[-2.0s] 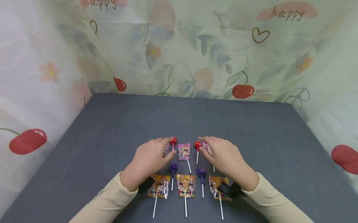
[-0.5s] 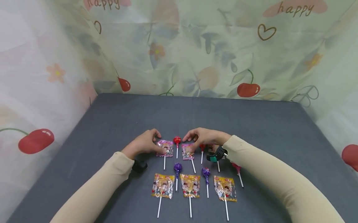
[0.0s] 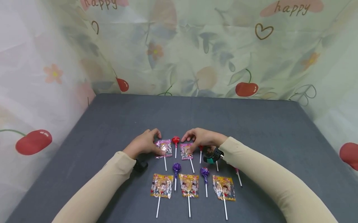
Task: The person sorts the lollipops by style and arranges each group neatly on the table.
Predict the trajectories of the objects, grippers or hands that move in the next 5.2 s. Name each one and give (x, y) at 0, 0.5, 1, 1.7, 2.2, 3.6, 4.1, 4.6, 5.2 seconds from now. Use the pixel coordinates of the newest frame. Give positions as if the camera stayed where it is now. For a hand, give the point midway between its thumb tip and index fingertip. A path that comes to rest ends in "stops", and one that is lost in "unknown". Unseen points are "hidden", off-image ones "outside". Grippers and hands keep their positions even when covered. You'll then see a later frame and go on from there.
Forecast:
pink flat-wrapped lollipop: (164, 149) (164, 149) (159, 132) (165, 119) stops
pink flat-wrapped lollipop: (187, 152) (187, 152) (187, 152) (187, 152) (187, 152) (187, 152) (187, 151) (188, 146) (186, 129)
left hand: (163, 145) (164, 147) (160, 130) (163, 115) (163, 118) (161, 125) stops
right hand: (185, 146) (184, 146) (185, 147) (185, 147) (184, 146) (185, 146) (186, 149) (187, 144) (185, 126)

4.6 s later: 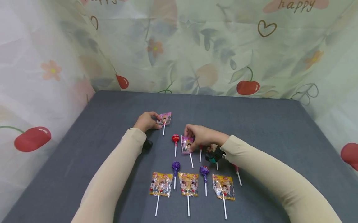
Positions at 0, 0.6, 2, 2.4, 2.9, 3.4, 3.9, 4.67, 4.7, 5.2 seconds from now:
pink flat-wrapped lollipop: (188, 145) (186, 128) (179, 120) stops
right hand: (187, 143) (185, 124) (180, 116) (180, 116) (180, 116) (180, 117) (182, 115) (208, 118) (208, 120) (212, 140)

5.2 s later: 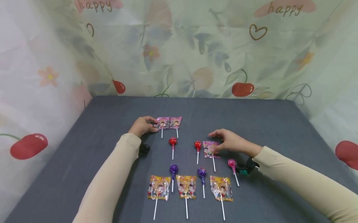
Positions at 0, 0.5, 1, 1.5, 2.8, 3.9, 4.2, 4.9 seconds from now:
pink flat-wrapped lollipop: (211, 150) (212, 150) (215, 143) (212, 116) (187, 122) stops
right hand: (208, 142) (209, 148) (212, 138) (210, 112) (189, 117) stops

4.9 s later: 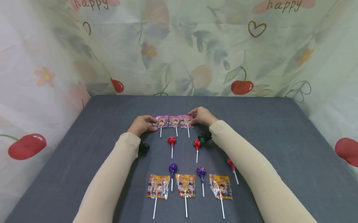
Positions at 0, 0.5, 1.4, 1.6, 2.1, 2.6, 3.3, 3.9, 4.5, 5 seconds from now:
orange flat-wrapped lollipop: (220, 187) (220, 187) (220, 187) (220, 187) (220, 187) (221, 187) (218, 175) (213, 124) (200, 112) (200, 120)
right hand: (189, 118) (192, 113) (210, 169) (211, 178) (212, 183) (213, 183) (211, 171) (210, 118) (198, 106) (199, 116)

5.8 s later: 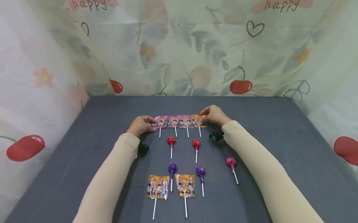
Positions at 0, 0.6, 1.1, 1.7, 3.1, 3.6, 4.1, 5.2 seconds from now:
orange flat-wrapped lollipop: (185, 186) (185, 186) (185, 186) (185, 186) (184, 185) (185, 183) (185, 178) (207, 107)
right hand: (199, 117) (198, 117) (199, 117) (199, 101) (181, 182) (180, 179) (180, 174) (208, 103)

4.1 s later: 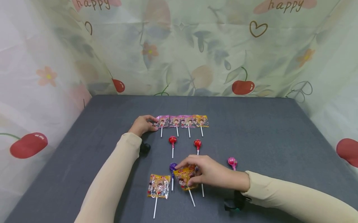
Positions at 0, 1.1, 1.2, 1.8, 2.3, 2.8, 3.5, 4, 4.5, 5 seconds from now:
orange flat-wrapped lollipop: (186, 178) (209, 108) (211, 107) (214, 117) (213, 121) stops
right hand: (181, 173) (210, 103) (211, 101) (213, 112) (213, 116) (212, 117) (212, 118) (213, 117) (213, 116) (200, 107)

